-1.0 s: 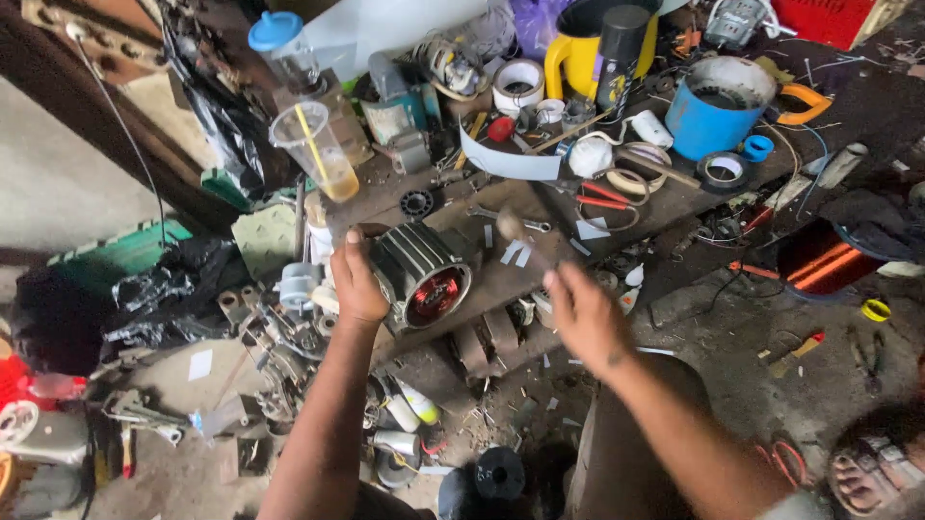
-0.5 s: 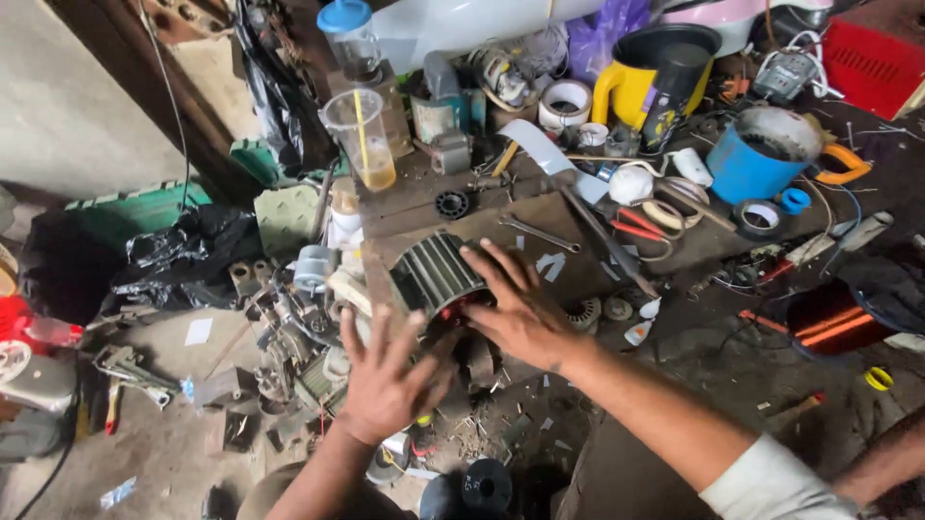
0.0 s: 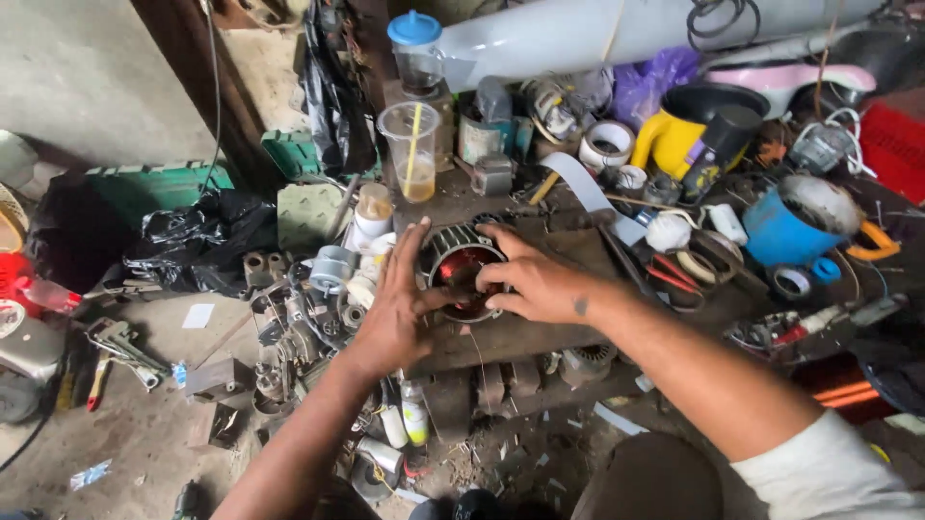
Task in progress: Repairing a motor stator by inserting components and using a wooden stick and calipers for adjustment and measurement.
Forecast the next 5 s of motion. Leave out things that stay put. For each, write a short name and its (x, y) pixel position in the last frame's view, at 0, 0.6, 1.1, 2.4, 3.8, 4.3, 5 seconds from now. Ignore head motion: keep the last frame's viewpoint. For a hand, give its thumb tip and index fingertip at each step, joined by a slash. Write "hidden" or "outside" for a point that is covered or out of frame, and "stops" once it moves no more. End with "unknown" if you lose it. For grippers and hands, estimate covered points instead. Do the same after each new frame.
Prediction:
finned motor stator with copper windings: (460, 269) (453, 262) (463, 262) (468, 317) (471, 308) (446, 295) (429, 293)
hammer with dark handle: (624, 264) (624, 264) (624, 264) (624, 264) (624, 264) (644, 243) (510, 302)
left hand: (453, 330)/(467, 306) (453, 322)/(460, 292) (455, 291)/(429, 218) (471, 275)/(431, 278) (487, 359)/(428, 290) (438, 252)/(438, 251) (426, 250)/(439, 251)
right hand: (492, 303)/(480, 300) (478, 288)/(474, 285) (503, 246)/(489, 220) (481, 361)/(473, 350) (523, 339)/(523, 330) (649, 265)/(643, 239) (538, 321)/(493, 310)

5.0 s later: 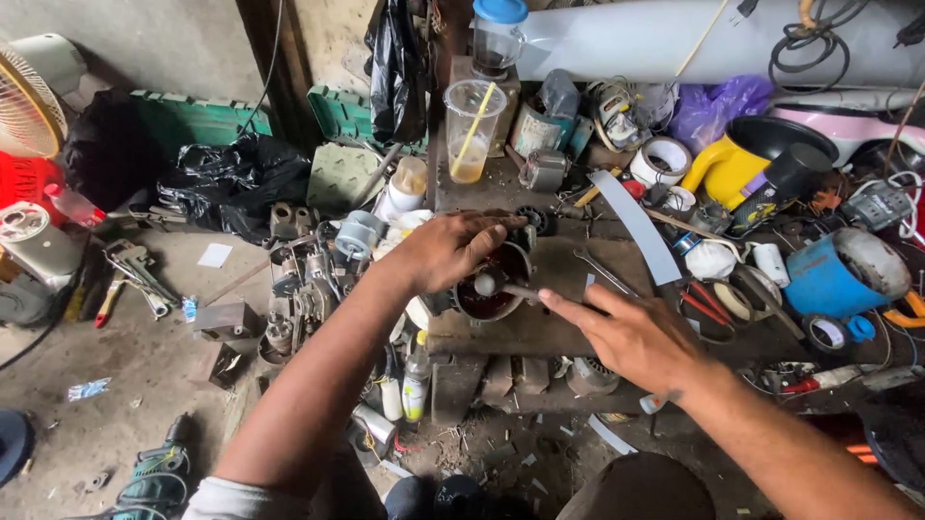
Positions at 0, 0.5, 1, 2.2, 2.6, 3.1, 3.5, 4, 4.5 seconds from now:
finned motor stator with copper windings: (487, 277) (505, 280) (527, 279) (521, 270) (516, 270) (523, 273) (525, 276) (562, 313) (509, 324)
hammer with dark handle: (556, 303) (566, 316) (507, 339) (671, 300) stops
left hand: (497, 234)/(501, 238) (513, 230)/(514, 237) (531, 235)/(535, 235) (489, 325)/(499, 306) (480, 325)/(500, 300) (487, 324)/(506, 297) (492, 330)/(506, 304) (555, 411)/(571, 362) (564, 270)/(518, 258)
right hand: (587, 328)/(545, 307) (606, 343)/(566, 313) (533, 372)/(535, 332) (514, 317)/(510, 304) (506, 311)/(499, 303) (507, 315)/(496, 298) (490, 311)/(505, 308) (626, 405)/(621, 396) outside

